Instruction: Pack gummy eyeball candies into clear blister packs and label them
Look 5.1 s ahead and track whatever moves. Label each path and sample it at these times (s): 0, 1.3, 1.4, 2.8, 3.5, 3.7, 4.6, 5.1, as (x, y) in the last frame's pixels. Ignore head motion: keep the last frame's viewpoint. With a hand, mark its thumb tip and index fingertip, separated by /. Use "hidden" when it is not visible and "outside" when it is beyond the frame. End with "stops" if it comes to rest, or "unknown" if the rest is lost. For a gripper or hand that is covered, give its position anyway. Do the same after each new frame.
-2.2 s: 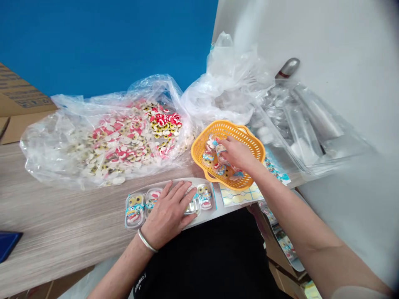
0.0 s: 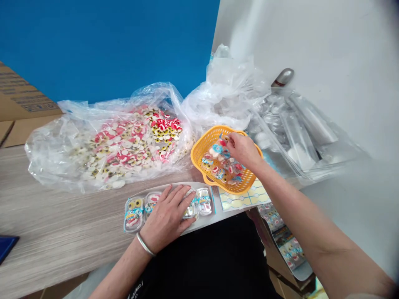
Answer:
small candy cup with blue label: (224, 143) (199, 201) (199, 202) (205, 201) (205, 201) hidden hidden hidden
small candy cup with blue label: hidden hidden hidden hidden (211, 155) (208, 199) (205, 200) hidden
small candy cup with blue label: hidden hidden hidden hidden hidden hidden (214, 171) (214, 200)
left hand: (194, 216)/(196, 195) (200, 204)/(198, 193) (200, 203)/(199, 196) (195, 210)/(198, 204) (195, 210)/(197, 204) (195, 210)/(197, 202) (208, 217)/(211, 206) (201, 215)/(201, 204)
right hand: (229, 142)/(227, 143) (210, 197)/(205, 189) (210, 198)/(206, 190) (211, 187)/(210, 187) (212, 155)/(211, 152) (216, 191)/(212, 185) (214, 170)/(214, 169) (216, 184)/(212, 190)

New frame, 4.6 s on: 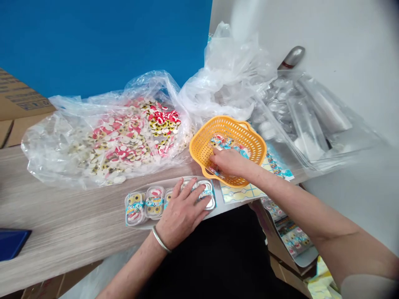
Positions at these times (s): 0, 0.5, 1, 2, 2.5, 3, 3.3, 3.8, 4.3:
orange plastic basket: (228, 150) (228, 150) (228, 150) (233, 154) (29, 100) outside (4, 147) (3, 141) (3, 141)
clear blister tray of candy cups: (170, 202) (170, 202) (170, 202) (170, 202) (170, 202) (170, 202) (170, 202) (172, 205) (185, 193)
small candy cup with blue label: (214, 164) (214, 194) (209, 198) (205, 195) (205, 195) (205, 195) (205, 195) (205, 193) (210, 168)
left hand: (208, 211)/(211, 200) (200, 210)/(200, 199) (206, 215)/(204, 199) (198, 151)/(197, 147) outside outside outside (108, 203)/(129, 191) (129, 211)/(145, 201)
right hand: (215, 163)/(215, 162) (215, 179)/(211, 185) (211, 189)/(204, 188) (247, 171)/(259, 157) (230, 180)/(230, 156) (229, 195)/(225, 185) (224, 196)/(220, 189) (210, 209)/(218, 181) (219, 183)/(222, 159)

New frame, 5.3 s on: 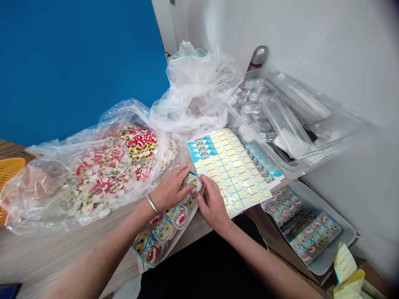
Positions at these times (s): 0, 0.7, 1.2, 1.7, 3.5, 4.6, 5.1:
clear blister tray of candy cups: (169, 220) (168, 219) (158, 209) stops
clear plastic blister lid: hidden hidden hidden (293, 111) (362, 39) (217, 154) (159, 219)
left hand: (193, 185)/(193, 167) (181, 180)/(180, 167) (181, 183)/(181, 172) (186, 172)/(185, 161) (335, 66)/(285, 64) (199, 215)/(190, 184) (190, 204)/(179, 175)
right hand: (199, 193)/(199, 176) (200, 210)/(202, 199) unknown

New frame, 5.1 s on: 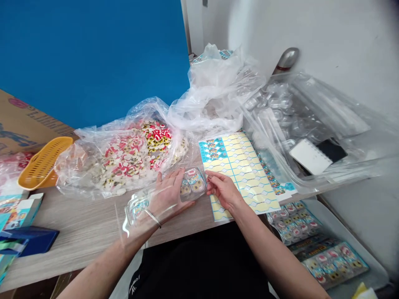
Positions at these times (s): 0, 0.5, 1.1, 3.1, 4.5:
clear plastic blister lid: (163, 205) (160, 207) (156, 200) (159, 200) (163, 197)
left hand: (192, 199)/(186, 170) (190, 198)/(185, 173) (190, 198)/(183, 176) (147, 291)/(168, 269) (191, 194)/(190, 171)
right hand: (208, 177)/(205, 173) (203, 173)/(201, 176) (198, 175)/(192, 165) (196, 178)/(187, 168) (193, 176)/(193, 165)

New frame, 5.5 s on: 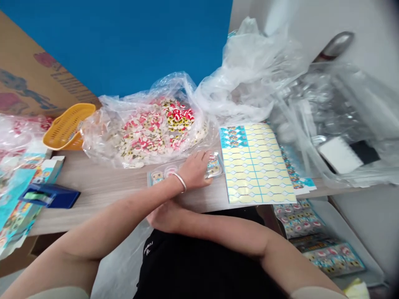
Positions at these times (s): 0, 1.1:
right hand: (151, 211)/(149, 212) (216, 169)/(219, 154)

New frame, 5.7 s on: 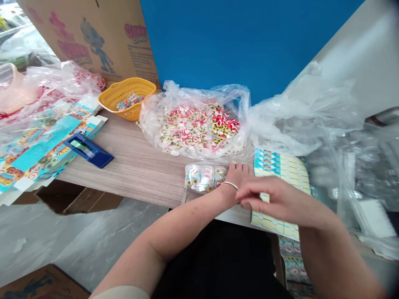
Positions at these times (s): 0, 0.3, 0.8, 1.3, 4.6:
right hand: (241, 200)/(236, 204) (243, 248)/(233, 245) (258, 195)/(261, 178) (245, 191)/(258, 175) (209, 147)/(212, 150)

